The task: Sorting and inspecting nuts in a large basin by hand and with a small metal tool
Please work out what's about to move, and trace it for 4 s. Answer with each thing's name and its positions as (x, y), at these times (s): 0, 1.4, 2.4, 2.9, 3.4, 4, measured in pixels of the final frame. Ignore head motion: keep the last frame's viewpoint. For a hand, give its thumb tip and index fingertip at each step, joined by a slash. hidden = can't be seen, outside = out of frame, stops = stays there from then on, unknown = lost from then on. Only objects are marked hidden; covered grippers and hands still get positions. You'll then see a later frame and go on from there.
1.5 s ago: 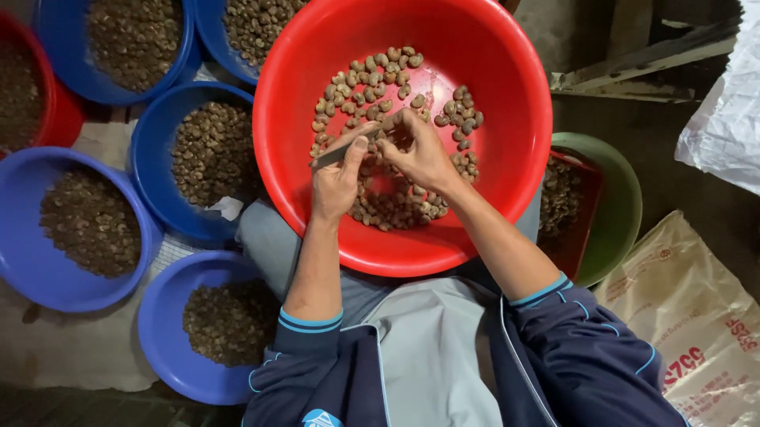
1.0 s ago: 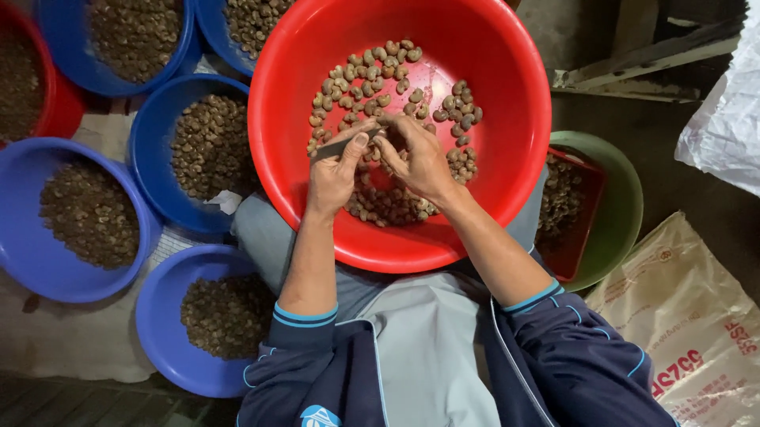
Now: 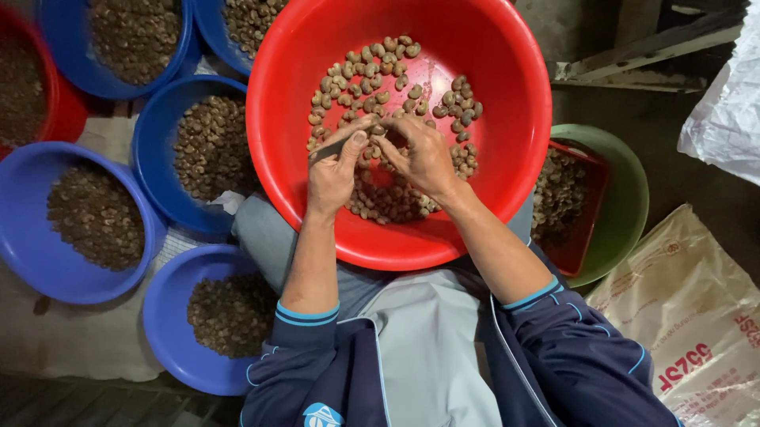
small metal knife: (340, 146) (343, 144) (341, 141) (339, 141) (342, 141) (358, 142)
cashew nut: (378, 129) (384, 127) (424, 121) hidden hidden hidden
right hand: (378, 136)/(381, 123) (388, 135)/(382, 112) (434, 124)/(421, 103) (578, 183)/(597, 186) (537, 125)/(547, 92) (461, 117)/(460, 114)

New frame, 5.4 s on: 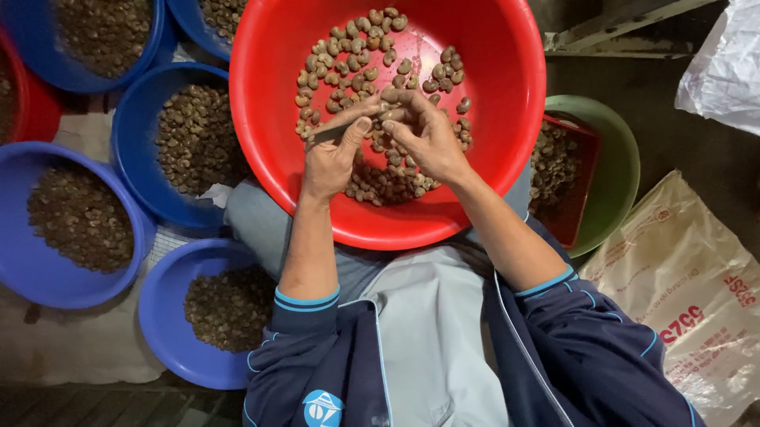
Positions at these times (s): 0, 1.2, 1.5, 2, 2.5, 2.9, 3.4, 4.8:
left hand: (365, 116)/(380, 104) (368, 118)/(380, 106) (369, 118)/(380, 105) (371, 121)/(381, 110) (370, 122)/(379, 112) (375, 123)/(385, 110) (370, 124)/(382, 110) (356, 121)/(356, 104)
right hand: (388, 125)/(385, 98) (391, 122)/(388, 98) (396, 123)/(391, 100) (382, 132)/(384, 102) (382, 132)/(387, 105) (390, 127)/(386, 106) (396, 121)/(388, 101) (566, 175)/(575, 164)

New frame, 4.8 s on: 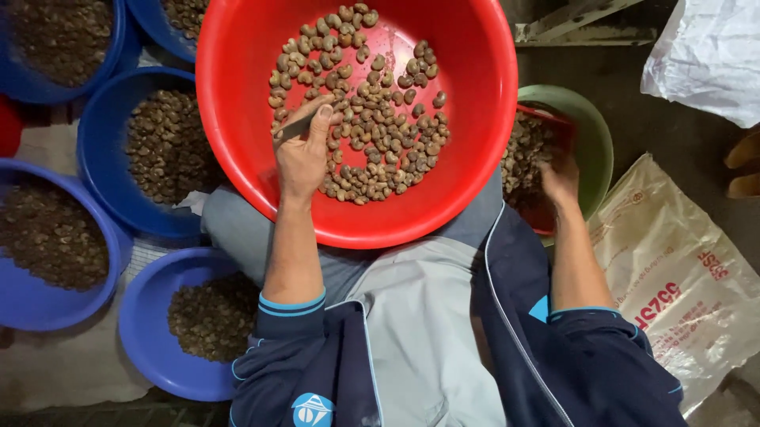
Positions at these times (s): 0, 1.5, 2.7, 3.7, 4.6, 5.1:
small metal knife: (303, 123) (267, 128) (287, 137) (308, 134) stops
cashew nut: hidden hidden (329, 104) (348, 112) stops
left hand: (328, 113)/(327, 96) (288, 110)/(289, 94) (315, 120)/(321, 110) (333, 118)/(340, 105) stops
right hand: (544, 160)/(551, 150) (325, 64)/(317, 46) (335, 113)/(334, 92) (346, 118)/(346, 92) (342, 120)/(350, 102) (348, 117)/(344, 109)

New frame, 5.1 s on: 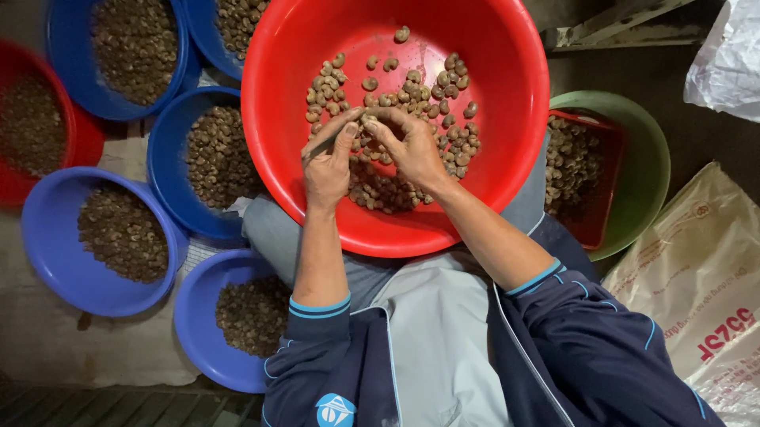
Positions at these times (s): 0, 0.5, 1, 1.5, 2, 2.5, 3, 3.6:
small metal knife: (328, 142) (326, 142) (325, 143) (323, 142) (321, 142) (319, 137) (304, 139) (299, 141)
cashew nut: (367, 119) (371, 116) (371, 115) (369, 113) (370, 117) (590, 87) hidden hidden
left hand: (351, 126)/(358, 110) (351, 126)/(360, 112) (351, 127)/(360, 112) (351, 125)/(358, 111) (347, 126)/(356, 112) (344, 124)/(346, 111) (326, 123)/(326, 110) (316, 125)/(319, 110)
right hand: (370, 124)/(366, 116) (378, 119)/(373, 111) (379, 120)/(378, 111) (379, 119)/(377, 110) (375, 124)/(373, 113) (588, 98)/(594, 94) (593, 142)/(614, 136) (370, 107)/(367, 98)

